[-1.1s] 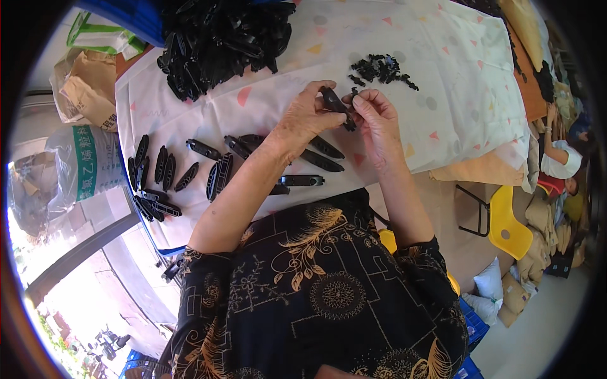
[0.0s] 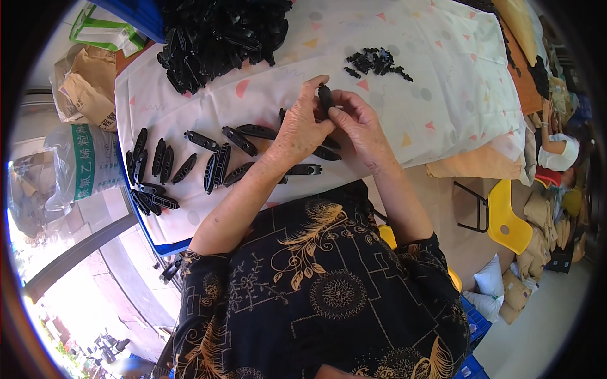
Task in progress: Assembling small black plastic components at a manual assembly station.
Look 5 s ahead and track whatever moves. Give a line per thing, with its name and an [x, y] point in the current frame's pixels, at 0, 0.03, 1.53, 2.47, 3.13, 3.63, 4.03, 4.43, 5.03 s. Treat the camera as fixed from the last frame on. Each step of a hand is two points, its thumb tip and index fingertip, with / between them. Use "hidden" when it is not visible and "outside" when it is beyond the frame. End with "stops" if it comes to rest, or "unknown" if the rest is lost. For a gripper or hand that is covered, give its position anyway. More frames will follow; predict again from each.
black oval plastic shell: [325, 100] [327, 100] [280, 123] [280, 123] [280, 123] [280, 123] [280, 123] [280, 123] [220, 130]
black oval plastic shell: hidden hidden [288, 59] [323, 90] [337, 115] [323, 98] [327, 106] [326, 130] [250, 100]
small black plastic clip: hidden hidden [367, 76] [334, 100] hidden hidden hidden hidden hidden
left hand: [328, 123]/[324, 81] [328, 123]/[325, 82] [283, 60]/[283, 50] [317, 85]/[325, 81] [340, 133]/[339, 112] [327, 113]/[324, 95] [328, 124]/[323, 86] [333, 141]/[330, 114] [307, 124]/[299, 100]
right hand: [332, 109]/[330, 98] [331, 110]/[328, 98] [377, 75]/[374, 71] [346, 99]/[345, 94] [348, 122]/[349, 116] [337, 107]/[333, 89] [324, 114]/[317, 106] [351, 121]/[338, 113] [347, 102]/[342, 92]

